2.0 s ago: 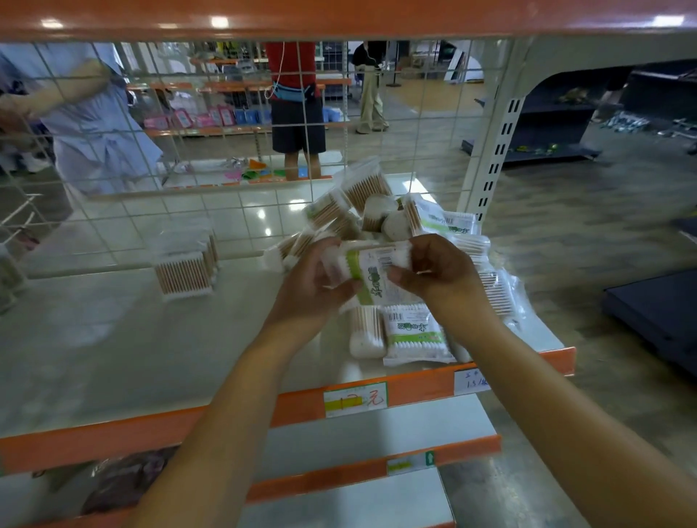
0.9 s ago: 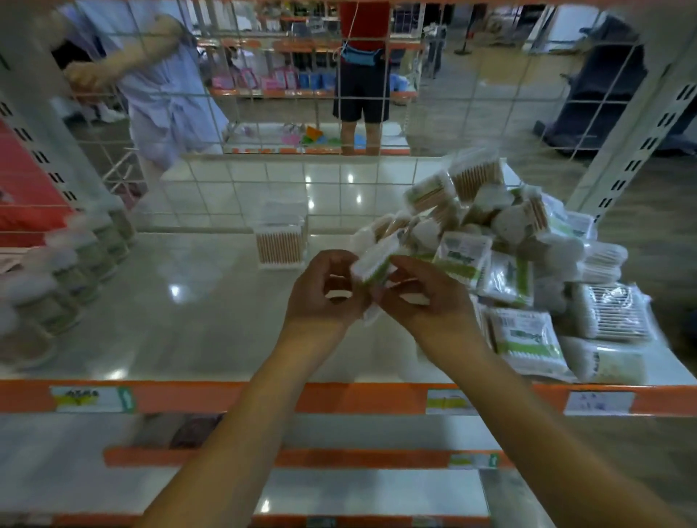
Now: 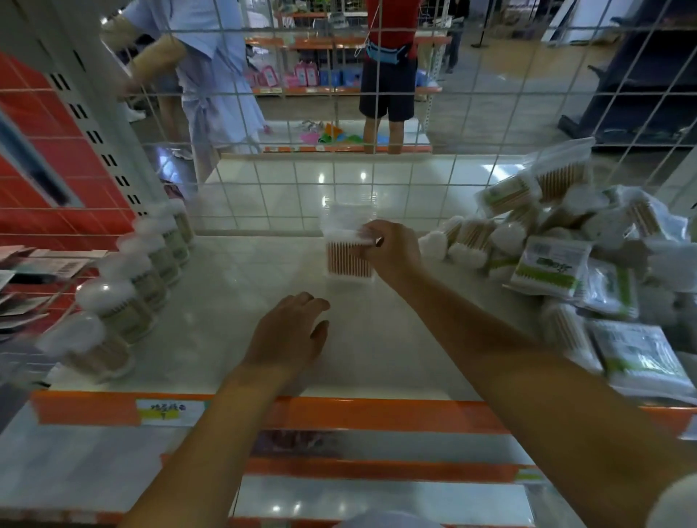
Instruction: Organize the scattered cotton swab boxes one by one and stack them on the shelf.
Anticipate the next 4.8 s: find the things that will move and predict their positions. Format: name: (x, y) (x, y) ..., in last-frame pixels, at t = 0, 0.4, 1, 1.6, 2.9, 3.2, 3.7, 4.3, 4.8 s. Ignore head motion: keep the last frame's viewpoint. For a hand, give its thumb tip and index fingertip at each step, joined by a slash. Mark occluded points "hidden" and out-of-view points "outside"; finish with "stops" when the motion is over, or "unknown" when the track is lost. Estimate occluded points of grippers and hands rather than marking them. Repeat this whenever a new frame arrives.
flat cotton swab bag with green label: (640, 357) (640, 357) (640, 357) (640, 357) (611, 351) (621, 351) (658, 315) (608, 308) (608, 321)
left hand: (325, 314)/(329, 294) (311, 311)/(315, 295) (332, 294)/(331, 273) (478, 327)/(474, 298) (580, 366)/(573, 352) (585, 362)/(585, 333) (653, 352)/(621, 275) (584, 295)/(578, 269) (602, 305)/(590, 286)
right hand: (354, 246)/(359, 228) (360, 246)/(362, 227) (382, 284)/(376, 261) (514, 339)/(500, 320) (604, 350)/(610, 305) (611, 352)/(614, 317) (685, 300)/(688, 268) (629, 328)/(657, 313) (609, 334)/(640, 320)

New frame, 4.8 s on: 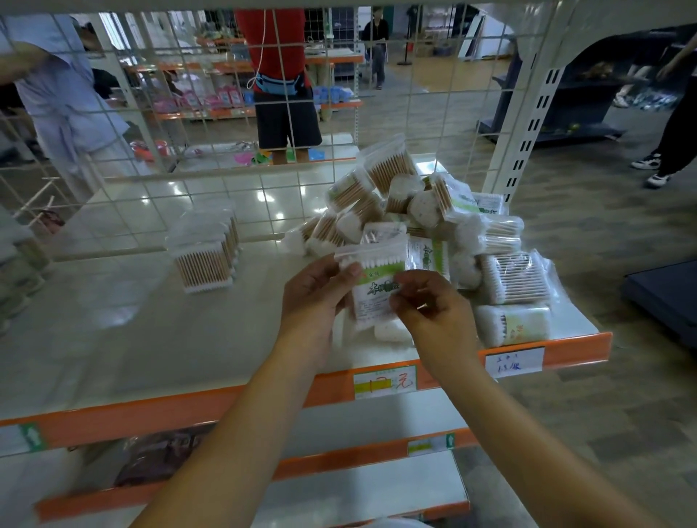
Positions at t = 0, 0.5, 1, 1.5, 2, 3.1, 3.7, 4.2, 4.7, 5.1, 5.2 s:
flat cotton swab bag with green label: (377, 283) (339, 279) (244, 281) (195, 269) (196, 275) stops
heart-shaped cotton swab tub: (392, 331) (392, 331) (392, 331) (392, 331) (392, 331) (392, 331) (395, 304) (396, 305) (382, 309) (384, 295) (381, 291)
left hand: (362, 270)/(362, 255) (330, 294)/(334, 274) (191, 304)/(196, 289) (143, 325)/(151, 308) (136, 333)/(147, 320) (306, 316)/(310, 295) (388, 292)/(380, 271) (400, 310)/(387, 283) (378, 310)/(369, 281) (374, 298)/(364, 255) (369, 295)/(366, 259)
right hand: (391, 296)/(394, 278) (328, 299)/(342, 263) (251, 286)/(253, 255) (210, 268)/(211, 244) (204, 268)/(214, 254) (313, 307)/(318, 266) (417, 310)/(401, 280) (426, 309)/(409, 290) (423, 310)/(409, 285) (400, 304)/(383, 285) (396, 301)/(376, 286)

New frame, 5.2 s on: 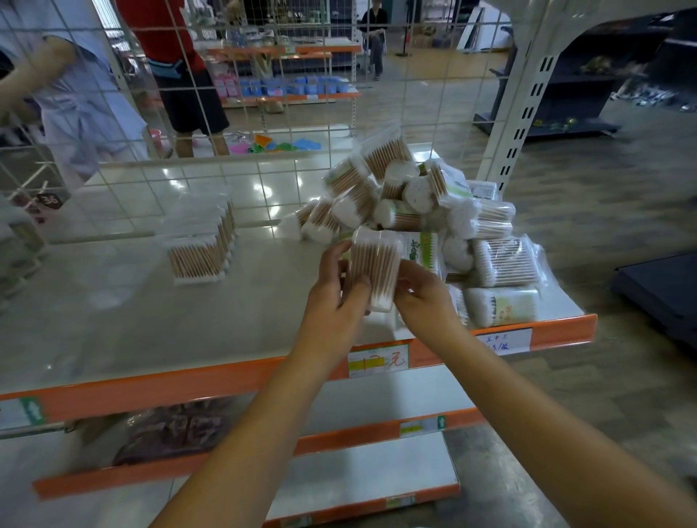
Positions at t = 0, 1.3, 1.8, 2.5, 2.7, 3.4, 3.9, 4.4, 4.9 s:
heart-shaped cotton swab tub: (375, 269) (333, 282) (200, 278) (53, 250) (56, 234) (56, 225) (62, 230) stops
left hand: (363, 274)/(360, 239) (344, 303)/(330, 255) (185, 313)/(171, 266) outside outside outside outside (69, 239)/(80, 204) (246, 252)/(253, 222)
right hand: (390, 281)/(371, 267) (323, 296)/(332, 244) (165, 301)/(195, 250) (12, 268)/(48, 224) (22, 246)/(55, 211) (33, 237)/(54, 209) (33, 237)/(45, 204) (96, 248)/(100, 206) (260, 255)/(262, 218)

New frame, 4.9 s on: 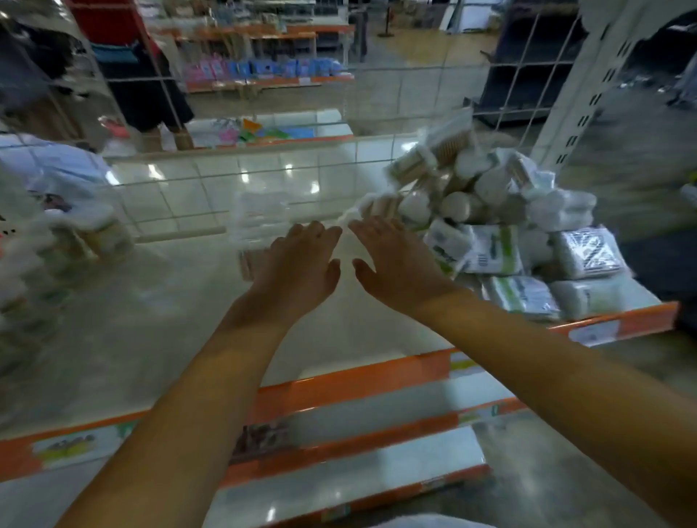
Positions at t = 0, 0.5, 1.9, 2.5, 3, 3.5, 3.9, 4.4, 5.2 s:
flat cotton swab bag with green label: (448, 244) (441, 250) (462, 241) (447, 259) (449, 240) (458, 235) (459, 223) (417, 242) (270, 263)
left hand: (338, 253)/(339, 221) (423, 249)/(420, 228) (455, 261)/(444, 249) (458, 254)/(449, 247) (455, 257)/(444, 217) (447, 267)/(452, 247) (461, 268)/(468, 250) (392, 274)/(393, 247) (234, 313)/(239, 281)
right hand: (353, 256)/(348, 215) (447, 242)/(467, 216) (484, 240)/(483, 207) (463, 270)/(461, 225) (467, 256)/(463, 240) (475, 244)/(495, 224) (465, 253)/(462, 231) (429, 250)/(447, 246) (290, 263)/(286, 248)

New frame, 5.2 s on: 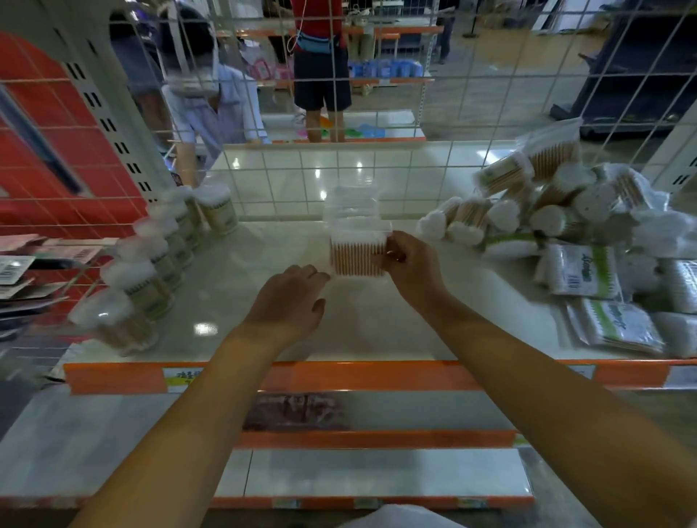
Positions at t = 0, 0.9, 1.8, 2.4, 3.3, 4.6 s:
flat cotton swab bag with green label: (582, 270) (582, 270) (582, 270) (590, 271) (558, 277) (443, 268)
left hand: (325, 292)/(331, 265) (365, 289)/(368, 269) (546, 313)/(547, 285) (579, 278)/(586, 242) (547, 282)/(543, 266) (419, 279)/(413, 259)
right hand: (378, 255)/(375, 241) (405, 283)/(410, 268) (574, 302)/(561, 277) (621, 305)/(607, 289) (596, 299)/(589, 265) (463, 274)/(460, 249)

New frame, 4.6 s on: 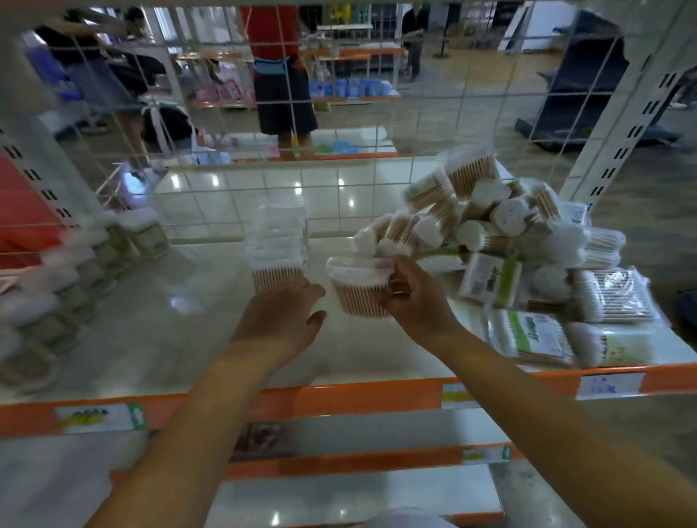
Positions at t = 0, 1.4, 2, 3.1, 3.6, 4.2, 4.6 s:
flat cotton swab bag with green label: (360, 287) (285, 293) stops
flat cotton swab bag with green label: (530, 334) (530, 334) (530, 334) (503, 322) (493, 297) (462, 281) (402, 292)
left hand: (329, 300)/(328, 280) (279, 273)/(278, 260) (449, 305)/(443, 288) (474, 321)/(470, 301) (460, 298)/(465, 290) (454, 309)/(465, 298) (376, 305)/(385, 302)
right hand: (376, 293)/(373, 267) (326, 284)/(331, 260) (479, 296)/(473, 285) (495, 326)/(496, 293) (494, 286)/(500, 245) (447, 283)/(460, 293) (407, 296)/(410, 283)

